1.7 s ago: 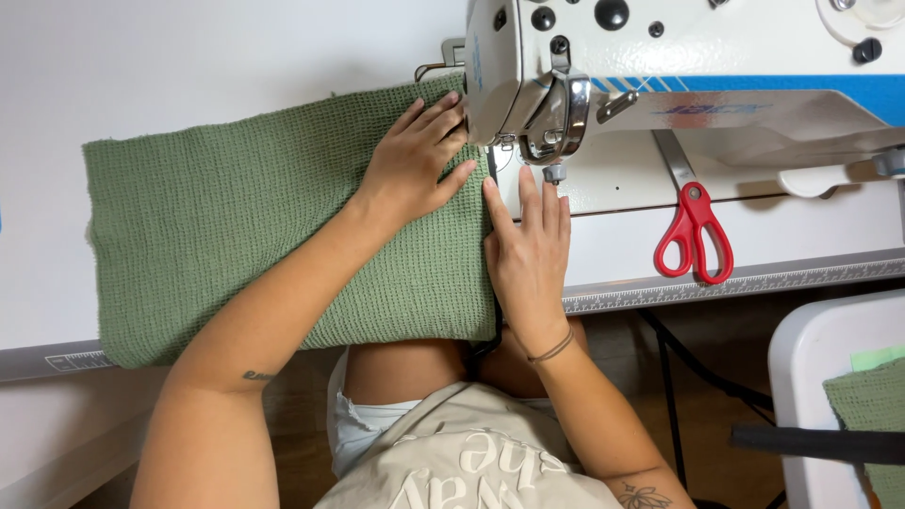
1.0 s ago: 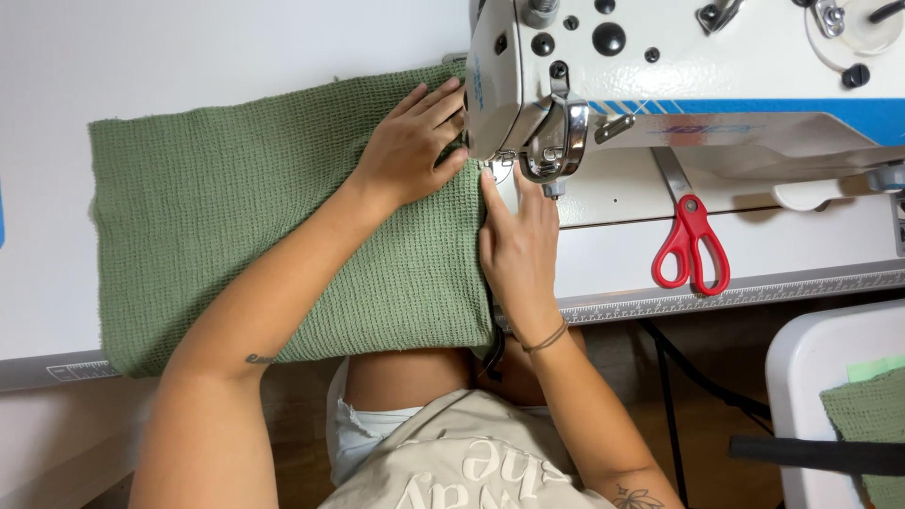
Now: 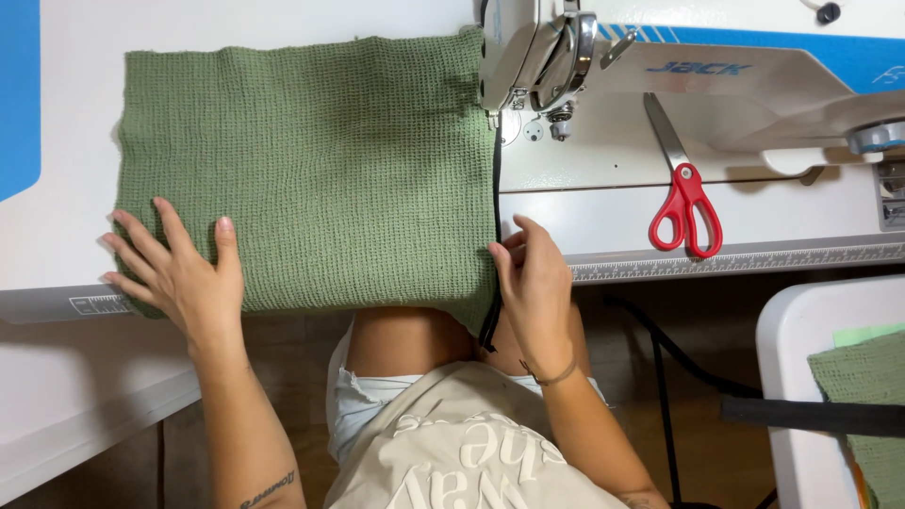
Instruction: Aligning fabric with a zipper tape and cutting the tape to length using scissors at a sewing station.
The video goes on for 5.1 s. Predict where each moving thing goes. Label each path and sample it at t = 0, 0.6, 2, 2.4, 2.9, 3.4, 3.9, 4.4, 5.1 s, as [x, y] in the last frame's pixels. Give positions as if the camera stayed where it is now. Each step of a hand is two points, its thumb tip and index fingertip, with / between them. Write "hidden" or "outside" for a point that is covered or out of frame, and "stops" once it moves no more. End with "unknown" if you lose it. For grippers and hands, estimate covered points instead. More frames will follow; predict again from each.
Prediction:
green waffle-knit fabric: [308, 177] [312, 167] [306, 152] [303, 151] [302, 152] [299, 152] [298, 154] [300, 152] [303, 177]
black zipper tape: [498, 191] [502, 170] [497, 160] [495, 156] [493, 150] [493, 147] [492, 145] [491, 139] [490, 151]
left hand: [222, 220]/[157, 200] [216, 202]/[150, 179] [488, 184]/[496, 138] [484, 178]/[493, 131] [489, 171]/[487, 138] [487, 166]/[482, 137] [470, 150]/[478, 125] [468, 140]/[468, 127] [467, 229]/[452, 192]
right hand: [495, 245]/[515, 222] [522, 242]/[503, 200] [516, 223]/[493, 190] [512, 215]/[490, 182] [511, 205]/[490, 173] [510, 195]/[489, 165] [510, 204]/[489, 157] [513, 198]/[489, 145] [500, 239]/[498, 203]

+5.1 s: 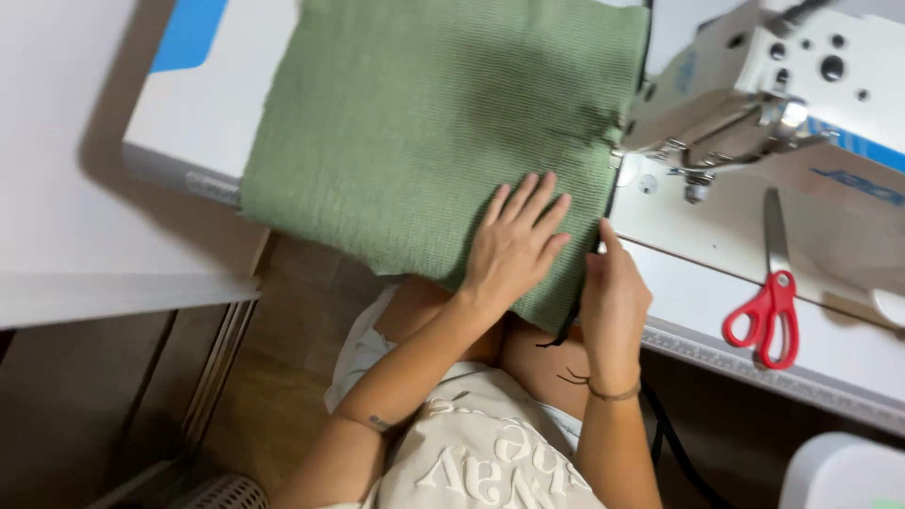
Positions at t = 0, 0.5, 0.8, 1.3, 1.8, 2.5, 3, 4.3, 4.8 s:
green waffle-knit fabric: [441, 134] [445, 144] [440, 148] [456, 137] [450, 117] [447, 120] [448, 109] [453, 74] [450, 60]
left hand: [570, 237]/[569, 198] [570, 232]/[565, 190] [574, 236]/[568, 191] [558, 231]/[587, 203] [600, 238]/[615, 197] [594, 219]/[612, 189] [600, 209]/[617, 176] [600, 160]/[597, 135] [595, 141]/[609, 113]
right hand: [593, 258]/[605, 224] [591, 280]/[622, 251] [596, 288]/[598, 257] [592, 286]/[585, 257] [592, 305]/[592, 267] [589, 311]/[588, 265] [590, 302]/[590, 255] [596, 250]/[601, 202] [601, 230]/[608, 182]

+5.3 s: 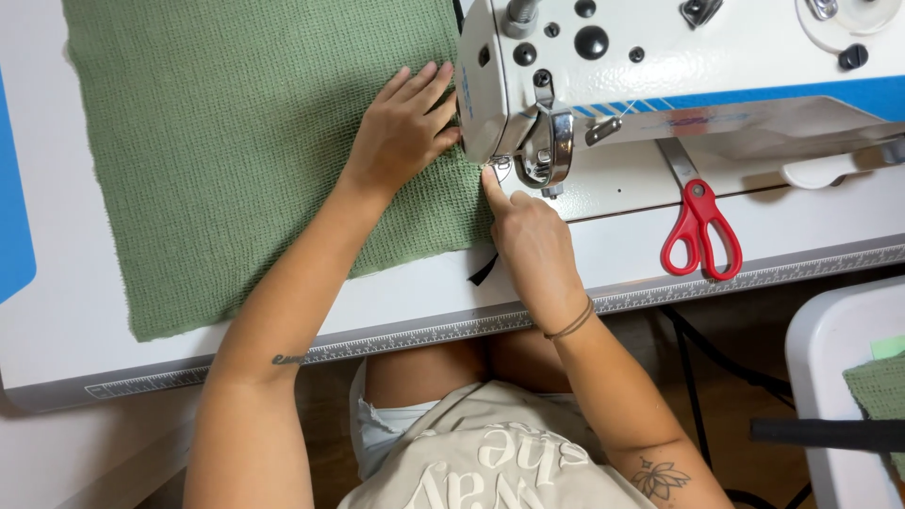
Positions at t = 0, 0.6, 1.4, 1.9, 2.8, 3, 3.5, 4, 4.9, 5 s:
green waffle-knit fabric: [276, 139] [274, 154] [277, 159] [284, 175] [280, 157] [280, 149] [275, 141] [270, 136] [264, 131] [264, 130]
black zipper tape: [484, 271] [491, 193] [496, 191] [496, 187] [494, 177] [495, 179] [491, 175] [489, 175] [490, 185] [490, 184]
left hand: [455, 134]/[456, 96] [476, 216]/[479, 184] [477, 233]/[490, 200] [477, 234]/[487, 187] [463, 203]/[473, 162] [460, 195]/[468, 156] [458, 178]/[461, 139] [453, 160]/[463, 121] [451, 147]/[464, 103] [453, 145]/[466, 102]
right hand: [508, 218]/[490, 172] [480, 236]/[508, 191] [514, 246]/[496, 227] [498, 260]/[491, 229] [489, 243]/[484, 203] [484, 237]/[488, 195] [468, 245]/[485, 188] [468, 238]/[484, 184] [755, 257]/[795, 182] [750, 256]/[794, 181]

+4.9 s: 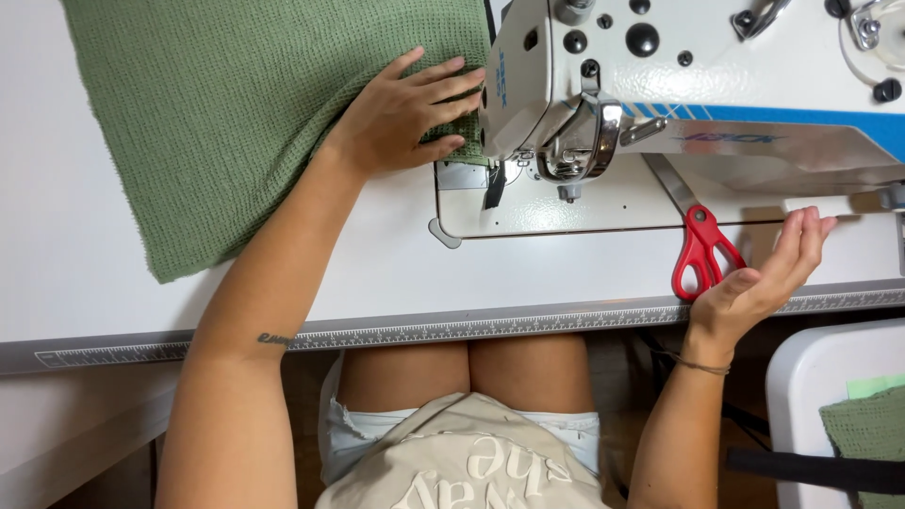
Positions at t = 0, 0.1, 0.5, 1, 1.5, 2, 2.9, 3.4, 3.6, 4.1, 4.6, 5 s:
green waffle-knit fabric: [269, 96] [268, 95] [270, 96] [272, 98] [263, 89] [250, 67] [182, 35] [172, 43] [168, 47] [158, 50] [169, 162] [202, 235]
black zipper tape: [495, 184] [495, 183] [496, 175] [496, 180] [496, 174] [484, 4] [410, 24] [399, 31] [395, 34] [392, 36] [380, 161] [376, 226]
red-handled scissors: [700, 223] [700, 223] [700, 223] [700, 223] [702, 222] [705, 233] [481, 281] [438, 257] [420, 254] [439, 271] [501, 375] [484, 406]
left hand: [461, 140]/[479, 97] [463, 138]/[481, 96] [461, 131]/[482, 91] [466, 141]/[480, 103] [465, 134]/[482, 91] [470, 164]/[473, 144] [415, 197]/[401, 174] [380, 173]/[376, 166] [383, 173]/[377, 168] [379, 174]/[375, 167] [350, 333]/[357, 338] [355, 426]/[328, 392]
right hand: [757, 279]/[797, 212] [752, 278]/[797, 211] [767, 277]/[790, 212] [771, 256]/[761, 211] [716, 261]/[725, 251] [708, 288]/[737, 291] [496, 284]/[490, 332] [459, 256]/[445, 306] [441, 266]/[421, 313] [457, 297]/[432, 330] [506, 424]/[535, 416] [505, 453]/[511, 440]

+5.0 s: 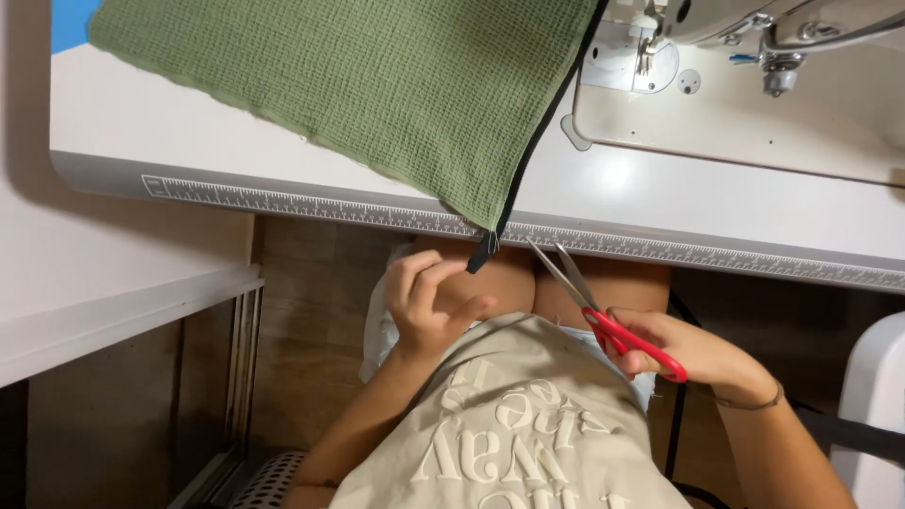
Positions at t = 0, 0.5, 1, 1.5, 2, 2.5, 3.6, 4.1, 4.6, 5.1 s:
black zipper tape: [559, 96] [553, 94] [554, 78] [554, 75] [556, 67] [573, 60] [589, 67] stops
red-handled scissors: [595, 317] [579, 295] [573, 284] [548, 268] [600, 283] [546, 310] [500, 274] [502, 285] [505, 297] [511, 279]
left hand: [492, 302]/[458, 268] [486, 236]/[477, 239] [471, 237]/[466, 240] [468, 234]/[461, 242] [448, 266]/[419, 244] [434, 189]/[438, 191] [442, 187]/[451, 181] stops
right hand: [622, 360]/[609, 356] [605, 337]/[611, 331] [600, 326]/[621, 321] [566, 319]/[589, 307] [628, 330]/[634, 327] [583, 369]/[561, 352] [547, 309]/[515, 317] [540, 330]/[516, 326] [542, 339]/[527, 339] [546, 321]/[530, 320]

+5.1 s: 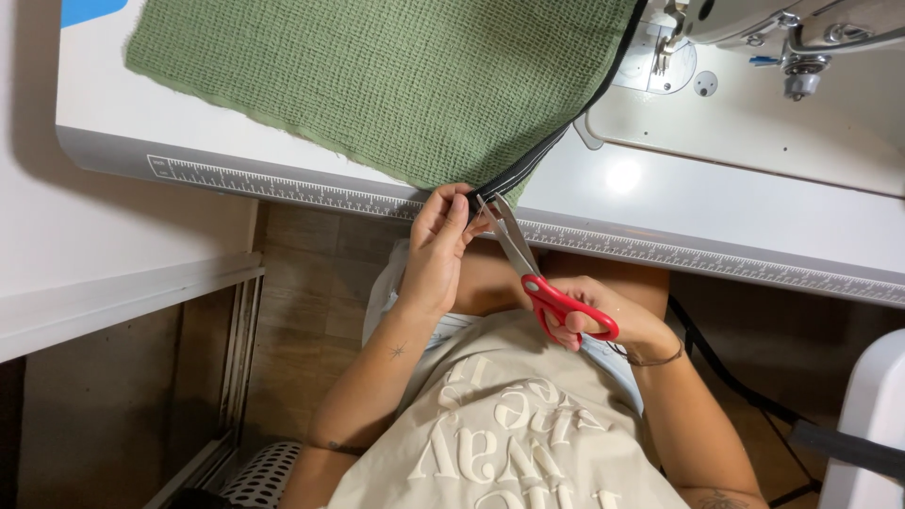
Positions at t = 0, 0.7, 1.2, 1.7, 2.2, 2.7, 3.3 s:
green waffle-knit fabric: [393, 64] [389, 66] [348, 74] [343, 83] [327, 51] [289, 60] [298, 62]
black zipper tape: [612, 73] [609, 78] [509, 99] [515, 160] [379, 168] [332, 171] [325, 187]
red-handled scissors: [534, 286] [532, 285] [552, 330] [590, 308] [622, 312] [618, 296] [588, 277]
left hand: [460, 199]/[468, 193] [463, 200]/[471, 194] [401, 210]/[416, 206] [204, 230]/[203, 202] [329, 117]/[299, 19] [523, 175]/[520, 163] [532, 137]/[531, 140]
right hand: [573, 329]/[554, 326] [563, 326]/[563, 327] [591, 382]/[578, 365] [618, 365]/[607, 356] [652, 355]/[653, 368] [640, 340]/[634, 348] [614, 314]/[619, 341]

